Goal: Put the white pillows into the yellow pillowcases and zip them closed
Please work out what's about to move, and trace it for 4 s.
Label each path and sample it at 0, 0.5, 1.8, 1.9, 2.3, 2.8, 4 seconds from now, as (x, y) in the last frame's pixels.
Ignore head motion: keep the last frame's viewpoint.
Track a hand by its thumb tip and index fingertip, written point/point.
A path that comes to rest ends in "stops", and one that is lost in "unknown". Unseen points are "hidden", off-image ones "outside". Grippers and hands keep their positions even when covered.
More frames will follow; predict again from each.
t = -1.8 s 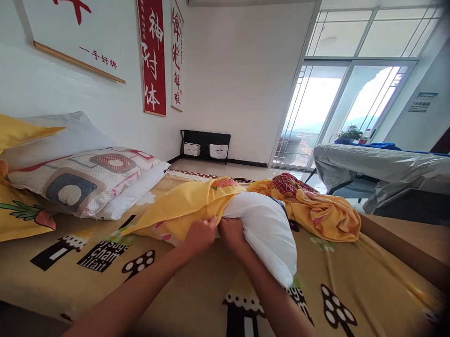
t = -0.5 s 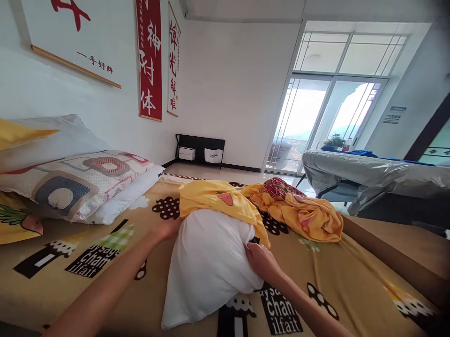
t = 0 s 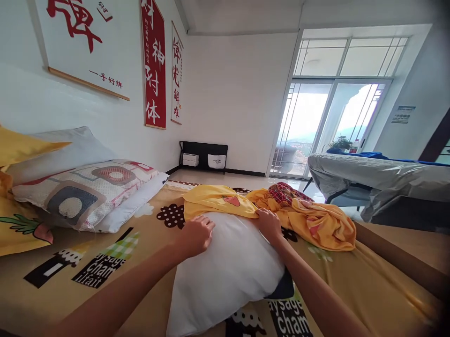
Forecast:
white pillow with navy patch: (225, 265) (224, 274) (218, 287) (218, 287) (218, 287) (218, 287) (220, 313)
yellow carrot-print pillowcase: (219, 201) (218, 206) (223, 219) (219, 234) (225, 239) (223, 238) (224, 242)
left hand: (208, 232)/(210, 232) (209, 220)/(210, 223) (145, 240)/(147, 244) unknown
right hand: (259, 216)/(253, 209) (230, 218)/(221, 201) (313, 217)/(314, 221) (312, 252)/(309, 255) (331, 259)/(326, 266) (303, 247)/(290, 237) (244, 283)/(228, 273)

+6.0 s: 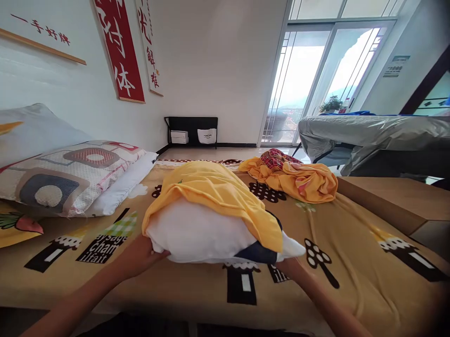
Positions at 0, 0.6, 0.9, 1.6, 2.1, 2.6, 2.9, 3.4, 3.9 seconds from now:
white pillow with navy patch: (207, 234) (212, 160) (207, 166) (209, 177) (214, 198) (211, 214) (210, 215) (209, 208) (202, 190)
yellow carrot-print pillowcase: (211, 192) (210, 127) (203, 135) (208, 146) (204, 163) (203, 173) (200, 171) (202, 169) (202, 163)
left hand: (168, 247)/(168, 241) (171, 148)/(172, 142) (181, 166)/(147, 141) (181, 176)/(187, 168) (196, 185)/(192, 196) (213, 189)/(211, 188) (218, 198)/(214, 187) (206, 183)/(211, 186) (200, 166)/(201, 169)
right hand: (263, 248)/(263, 234) (247, 159)/(261, 152) (244, 157)/(265, 148) unknown

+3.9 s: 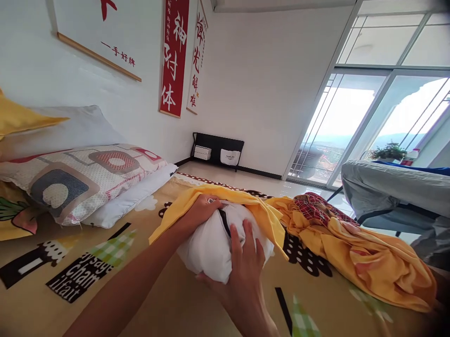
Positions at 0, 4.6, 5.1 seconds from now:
white pillow with navy patch: (219, 241) outside outside
yellow carrot-print pillowcase: (225, 197) outside outside

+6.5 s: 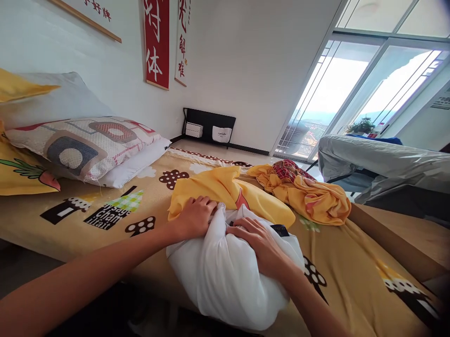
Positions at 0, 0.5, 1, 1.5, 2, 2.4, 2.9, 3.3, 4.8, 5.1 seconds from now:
white pillow with navy patch: (231, 268) (234, 269) (236, 272) (232, 269) (226, 256) (225, 253) (233, 250) (238, 248) (248, 236) (250, 233)
yellow carrot-print pillowcase: (225, 192) (225, 192) (225, 192) (226, 192) (221, 190) (219, 189) (222, 191) (223, 189) (233, 182) (232, 179)
left hand: (217, 218)/(218, 210) (209, 221)/(212, 213) (233, 254)/(235, 223) (206, 216)/(207, 212) (199, 207)/(203, 206) (208, 206)/(207, 205) (192, 228)/(203, 218) (206, 220)/(207, 217) (214, 205)/(214, 203) (212, 195)/(215, 191)
right hand: (235, 248)/(224, 235) (245, 250)/(240, 243) (246, 251)/(232, 226) (239, 245)/(232, 242) (227, 227)/(226, 229) (220, 219)/(219, 221) (243, 218)/(233, 210) (247, 218)/(241, 211) unknown

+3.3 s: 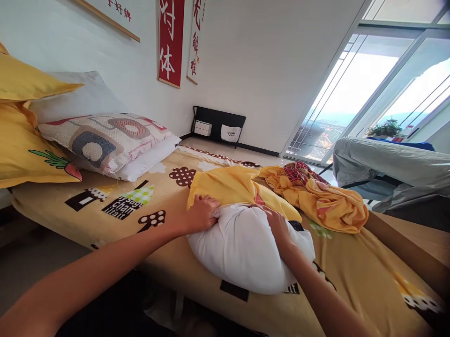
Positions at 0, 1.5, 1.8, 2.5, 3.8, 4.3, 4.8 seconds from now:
white pillow with navy patch: (246, 246) (257, 236) (259, 233) (254, 230) (238, 234) (238, 244) (235, 240)
yellow carrot-print pillowcase: (236, 187) (245, 181) (244, 178) (243, 177) (253, 187) (249, 191) (249, 187)
left hand: (215, 217)/(216, 214) (222, 203)/(223, 201) (221, 193)/(225, 189) (217, 196)/(217, 199) (237, 189)/(237, 191) (239, 210)/(238, 205) (246, 208)/(244, 205)

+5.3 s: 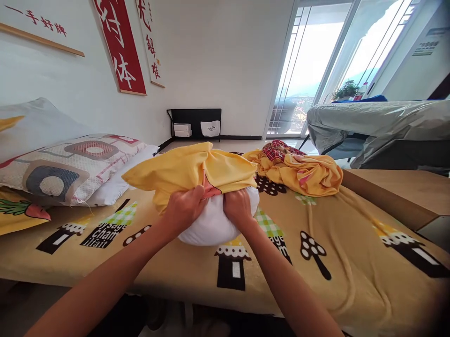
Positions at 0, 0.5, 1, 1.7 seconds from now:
white pillow with navy patch: (214, 220) (225, 213) (237, 191) (236, 212)
yellow carrot-print pillowcase: (200, 171) (204, 159) (311, 144) (281, 178)
left hand: (201, 195)/(198, 201) (218, 177)/(219, 190) (176, 163)/(176, 161) (184, 184)/(189, 177)
right hand: (225, 196)/(220, 194) (248, 212)/(243, 201) (254, 155)/(280, 146) (204, 195)/(202, 179)

